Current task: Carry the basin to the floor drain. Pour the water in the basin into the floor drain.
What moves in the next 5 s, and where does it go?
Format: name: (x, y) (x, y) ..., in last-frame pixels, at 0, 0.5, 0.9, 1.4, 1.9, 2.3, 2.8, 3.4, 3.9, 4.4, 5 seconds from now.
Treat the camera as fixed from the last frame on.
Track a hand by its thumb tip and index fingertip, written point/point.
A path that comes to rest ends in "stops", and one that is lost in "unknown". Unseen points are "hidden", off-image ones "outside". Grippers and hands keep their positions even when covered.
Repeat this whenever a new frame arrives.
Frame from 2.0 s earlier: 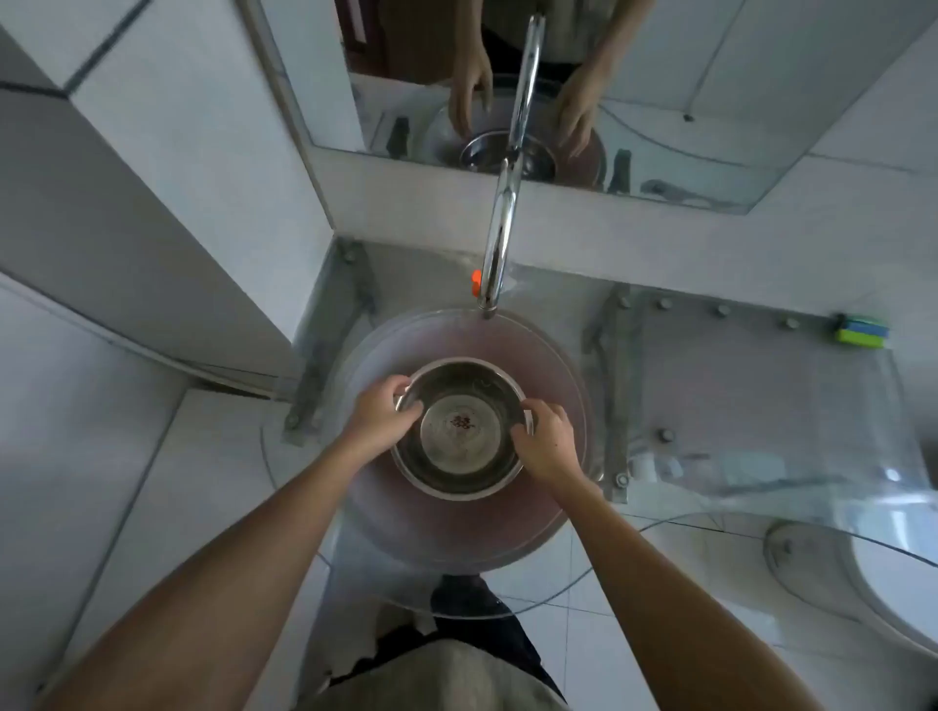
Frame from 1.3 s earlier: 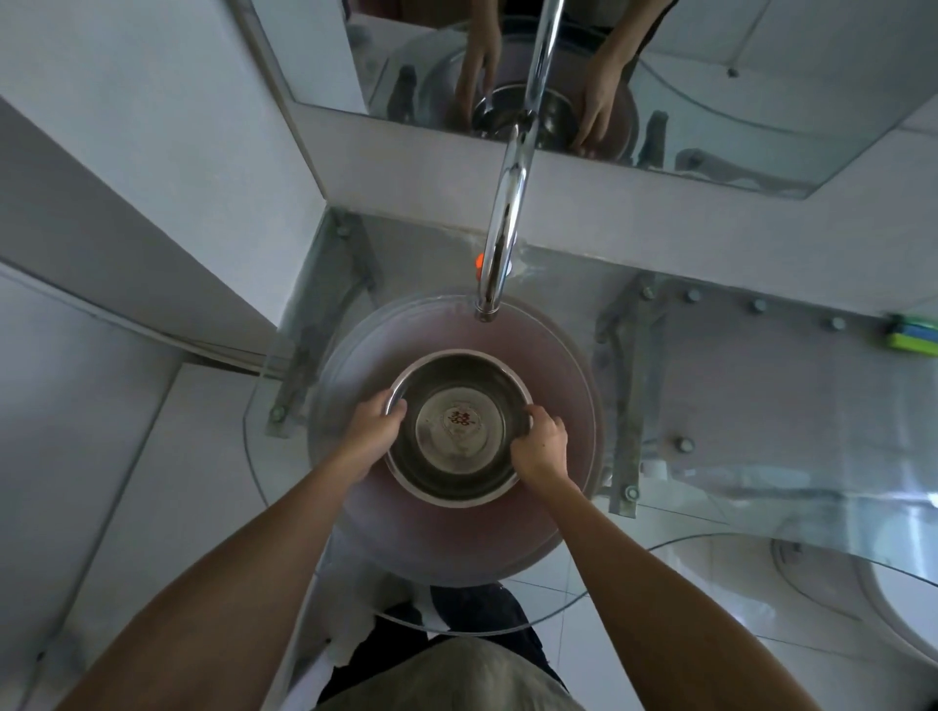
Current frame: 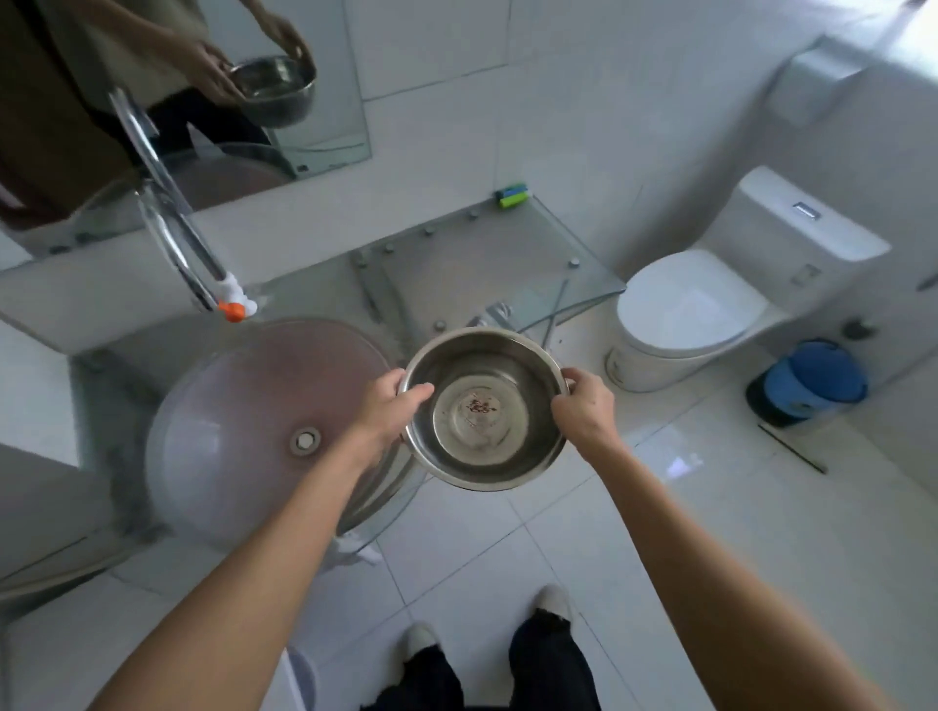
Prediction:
stainless steel basin: (484, 409) (676, 388) (734, 349) (732, 301) (690, 298) (631, 345) (588, 384) (553, 395) (544, 394) stops
left hand: (428, 384)/(426, 386) (628, 360)/(622, 350) (693, 320)/(679, 307) (695, 292)/(675, 279) (669, 306)/(653, 286) (614, 358)/(600, 345) (573, 396)/(572, 383) (539, 405)/(535, 396) (531, 402)/(525, 394) stops
right hand: (567, 412)/(554, 381) (759, 398)/(738, 367) (813, 363)/(796, 330) (795, 301)/(775, 278) (731, 284)/(704, 271) (658, 325)/(639, 317) (603, 366)/(591, 356) (567, 378)/(557, 371) (560, 375)/(550, 368) stops

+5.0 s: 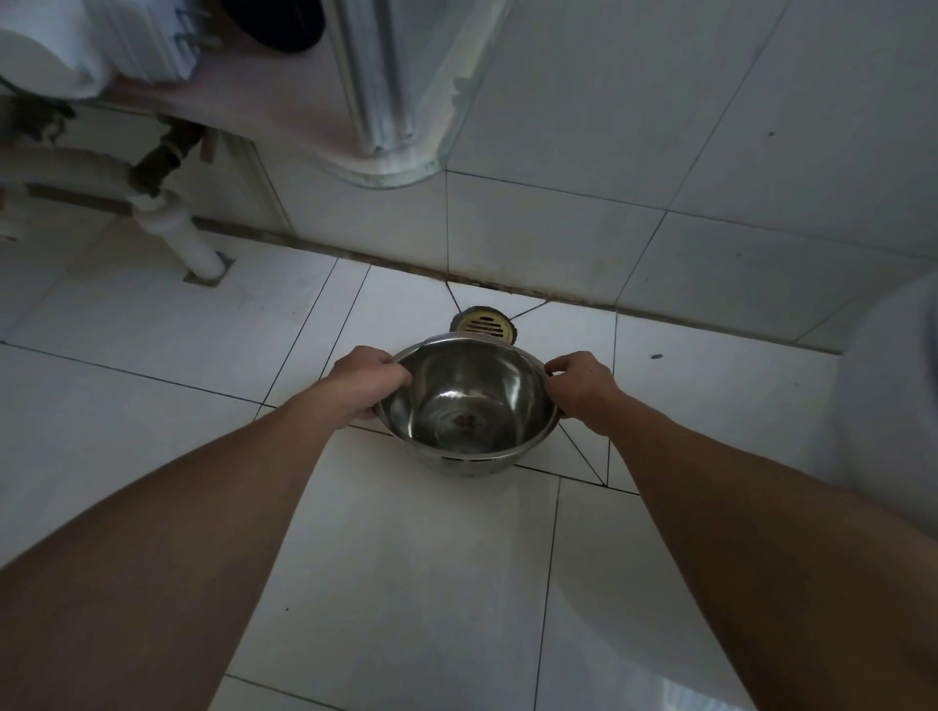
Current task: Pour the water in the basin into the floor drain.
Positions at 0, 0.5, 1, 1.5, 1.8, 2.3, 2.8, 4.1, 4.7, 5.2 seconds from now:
stainless steel basin: (467, 403) (474, 404) (476, 403) (474, 403) (475, 403) (475, 402) (477, 402) (478, 397) (478, 385) (477, 377)
left hand: (402, 382)/(409, 382) (405, 383)/(415, 379) (405, 380)/(414, 377) (405, 378)/(413, 374) (407, 376)/(414, 374) (402, 373)/(413, 374) (396, 372)/(410, 373) (383, 363)/(403, 364) (389, 349)/(392, 349) (390, 335)/(392, 343)
right hand: (546, 387)/(541, 384) (553, 388)/(549, 385) (556, 385)/(549, 383) (553, 383)/(548, 382) (553, 380)/(549, 380) (556, 377)/(551, 377) (558, 373)/(553, 380) (565, 365)/(558, 373) (572, 347)/(567, 356) (582, 336)/(566, 343)

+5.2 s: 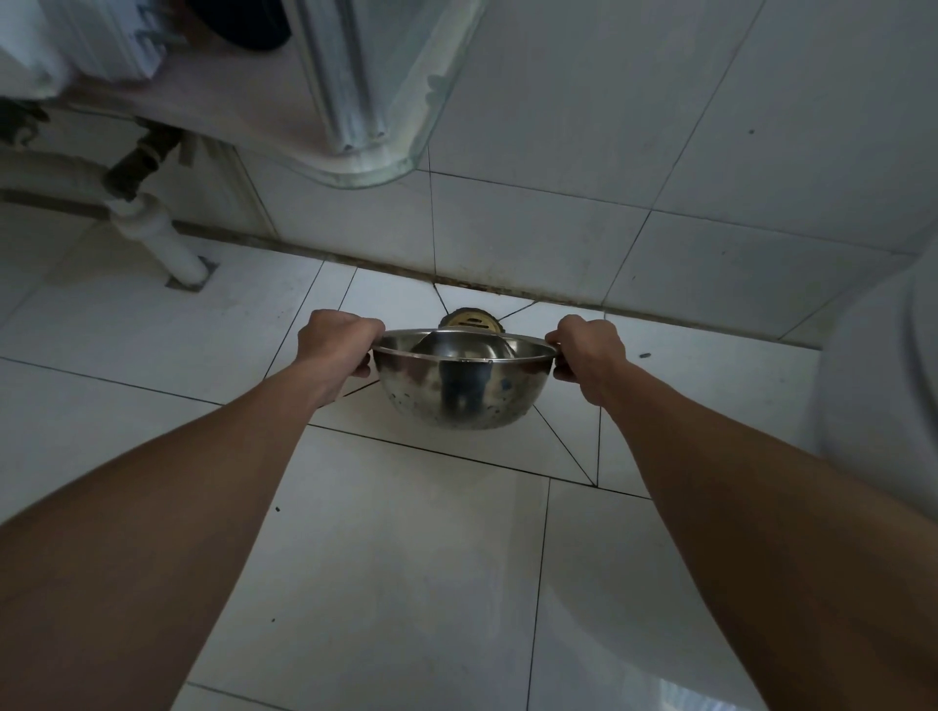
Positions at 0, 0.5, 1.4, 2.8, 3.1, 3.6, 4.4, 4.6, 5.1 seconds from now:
stainless steel basin: (463, 378) (467, 364) (472, 350) (473, 318) (476, 309) (475, 311) (475, 311) (473, 317) (471, 327)
left hand: (374, 337)/(376, 346) (360, 335)/(387, 323) (388, 322)/(395, 319) (388, 275)/(401, 274) (388, 278)/(393, 274) (388, 280)/(397, 284) (394, 280)/(411, 277) (392, 278)/(404, 287) (388, 275)/(398, 296)
right hand: (568, 336)/(552, 343) (553, 340)/(545, 346) (565, 347)/(543, 335) (567, 275)/(569, 298) (572, 268)/(572, 297) (577, 291)/(563, 302) (567, 292)/(557, 301) (570, 290)/(563, 304) (563, 305)/(555, 314)

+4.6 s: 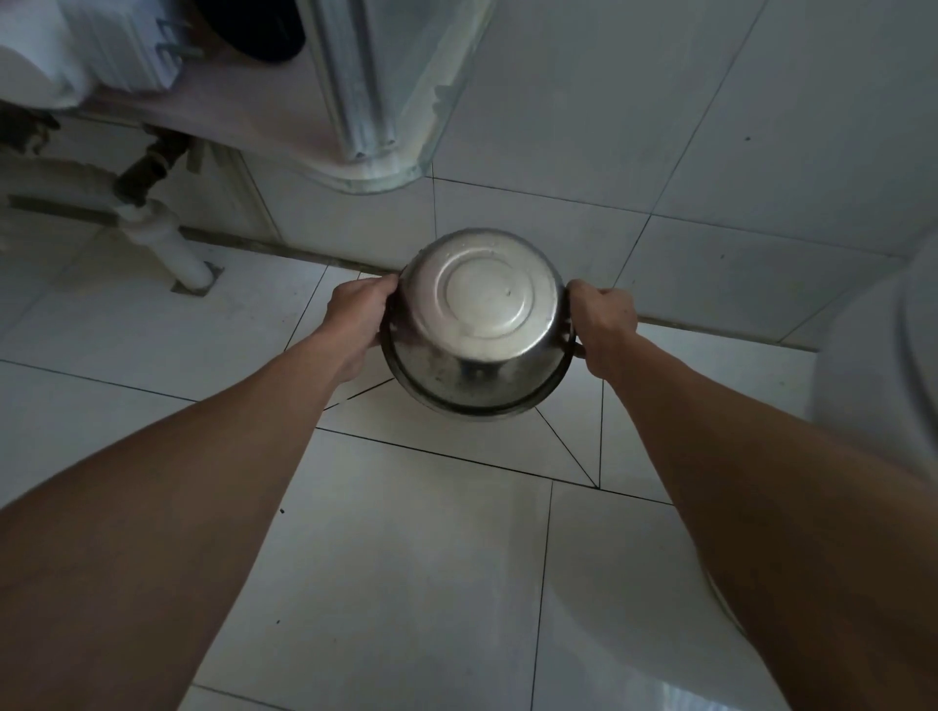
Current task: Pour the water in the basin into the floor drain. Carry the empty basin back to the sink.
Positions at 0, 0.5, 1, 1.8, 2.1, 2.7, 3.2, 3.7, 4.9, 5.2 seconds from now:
stainless steel basin: (478, 321) (476, 331) (477, 321) (467, 341) (456, 357) (433, 369) (295, 453) hidden hidden hidden
left hand: (398, 282)/(409, 292) (394, 280)/(403, 300) (380, 312)/(386, 337) (386, 298)/(401, 324) (383, 313)/(393, 336) (326, 335)/(344, 324) (74, 440)/(125, 397) unknown
right hand: (573, 294)/(566, 308) (566, 308)/(558, 317) (567, 311)/(545, 319) (561, 300)/(541, 341) (556, 329)/(544, 342) (536, 319)/(523, 328) (485, 376)/(449, 386) unknown

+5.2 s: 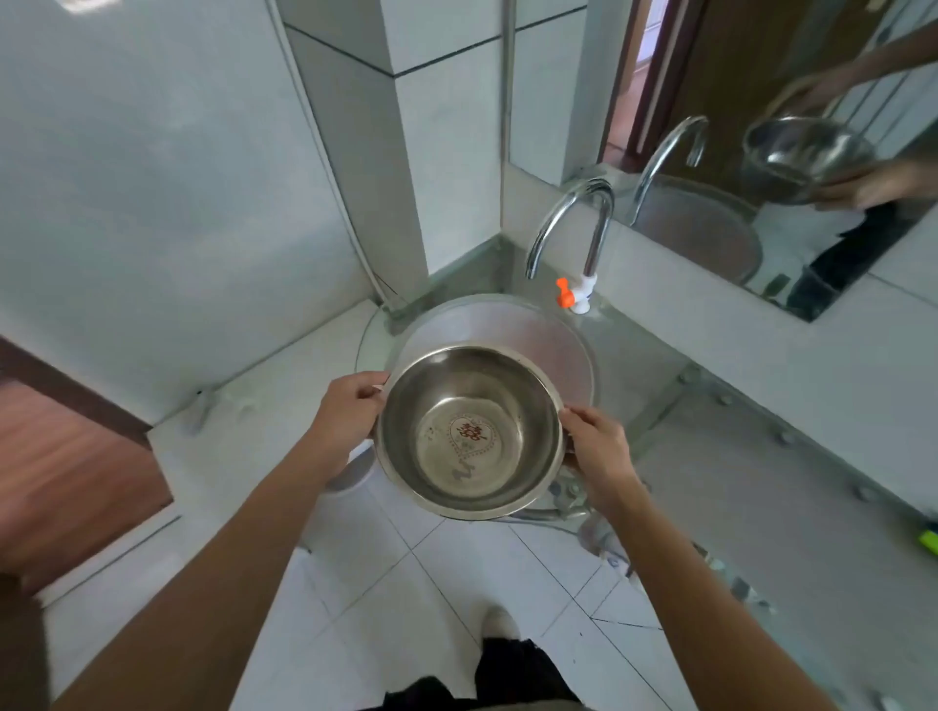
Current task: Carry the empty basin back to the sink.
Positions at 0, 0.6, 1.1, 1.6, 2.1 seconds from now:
stainless steel basin: (471, 431) (484, 354) (484, 375) stops
left hand: (380, 402)/(402, 387) (434, 320)/(451, 311) (446, 351)/(459, 339) stops
right hand: (558, 415)/(546, 414) (540, 373)/(531, 375) (536, 400)/(528, 399) (536, 412)/(527, 414) (538, 408)/(526, 411)

